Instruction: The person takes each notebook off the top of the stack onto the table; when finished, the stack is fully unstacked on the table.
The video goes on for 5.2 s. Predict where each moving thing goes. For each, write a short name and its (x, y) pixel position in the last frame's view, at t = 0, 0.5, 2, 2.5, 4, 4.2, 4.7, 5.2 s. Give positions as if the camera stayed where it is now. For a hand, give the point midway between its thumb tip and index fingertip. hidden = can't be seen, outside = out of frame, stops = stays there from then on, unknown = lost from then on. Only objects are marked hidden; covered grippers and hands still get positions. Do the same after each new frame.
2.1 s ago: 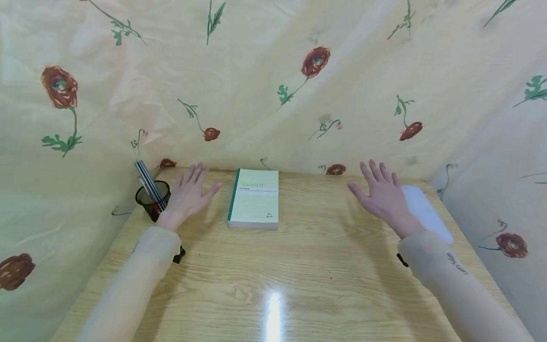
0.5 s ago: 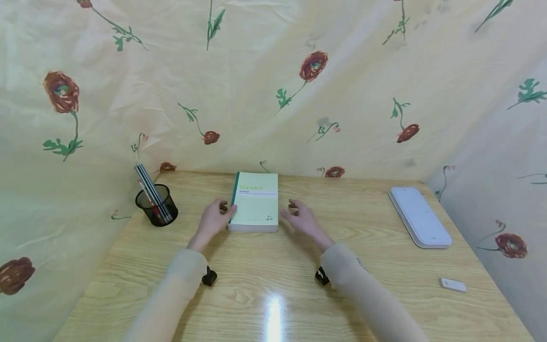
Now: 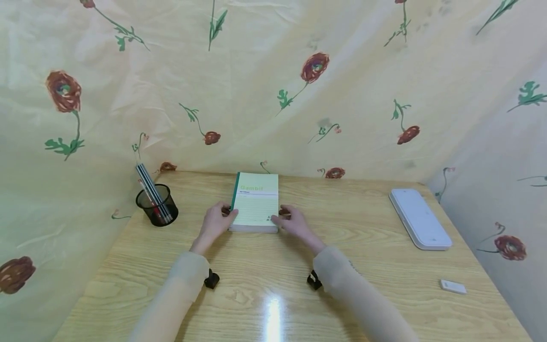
light green notebook: (256, 199) (255, 199) (241, 199) (232, 198) (208, 201) (206, 203) (206, 207) (206, 208)
left hand: (242, 209) (244, 211) (226, 211) (216, 209) (189, 214) (188, 216) stops

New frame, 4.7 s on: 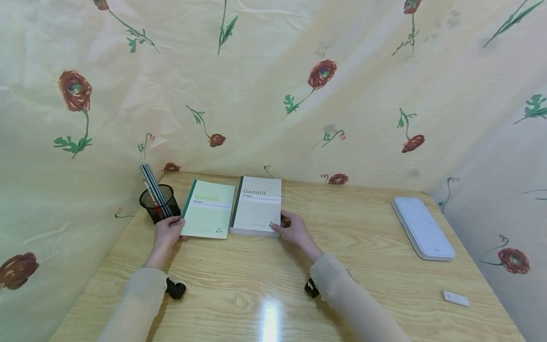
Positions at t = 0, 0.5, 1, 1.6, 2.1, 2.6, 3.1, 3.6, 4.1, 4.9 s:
left hand: (190, 219) (189, 220) (189, 224) (192, 226) (190, 226) (190, 227) (197, 214) (218, 206) (237, 210) (242, 217)

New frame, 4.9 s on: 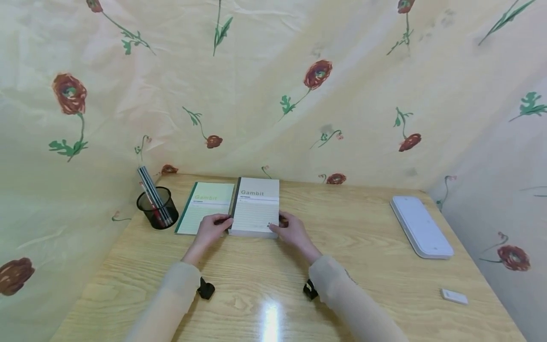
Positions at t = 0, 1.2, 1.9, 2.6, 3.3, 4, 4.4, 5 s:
grey notebook: (255, 204) (256, 205) (256, 205) (258, 206) (267, 203) (292, 196) (304, 199) (307, 208)
right hand: (282, 219) (285, 201) (283, 203) (283, 203) (293, 199) (317, 191) (328, 195) (332, 203)

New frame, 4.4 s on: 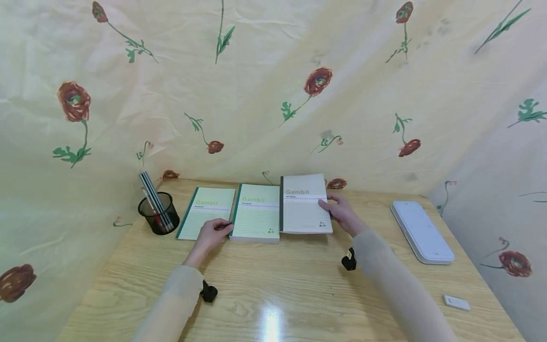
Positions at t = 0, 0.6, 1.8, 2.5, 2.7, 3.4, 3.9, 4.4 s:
grey notebook: (305, 203) (307, 212) stops
right hand: (329, 199) (333, 208) (331, 214) (332, 210) (329, 205) (298, 201) (286, 208) (283, 211)

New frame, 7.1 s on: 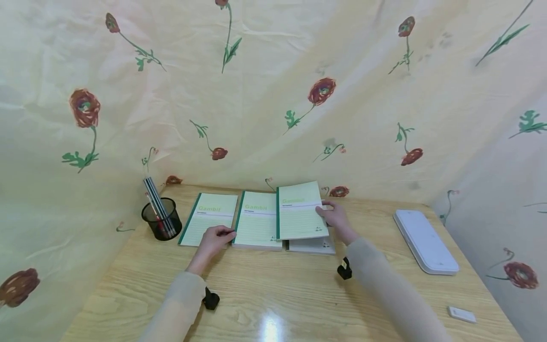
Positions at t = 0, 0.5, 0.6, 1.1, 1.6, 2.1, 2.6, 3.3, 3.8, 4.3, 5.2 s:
light green notebook: (301, 211) (326, 208) (331, 208) (349, 212) (359, 220) (360, 224) stops
right hand: (328, 205) (354, 204) (358, 204) (378, 207) (388, 214) (389, 219) (389, 221) (387, 224) (388, 227) (389, 224) (344, 202)

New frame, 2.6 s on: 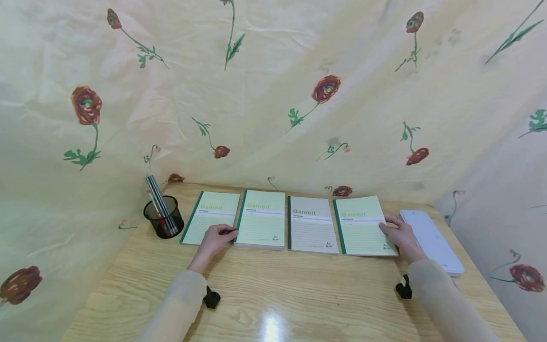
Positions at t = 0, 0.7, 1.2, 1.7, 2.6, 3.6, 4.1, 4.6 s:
right hand: (393, 221) (391, 225) (391, 227) (394, 225) (347, 202) (295, 214) (287, 220) (288, 220)

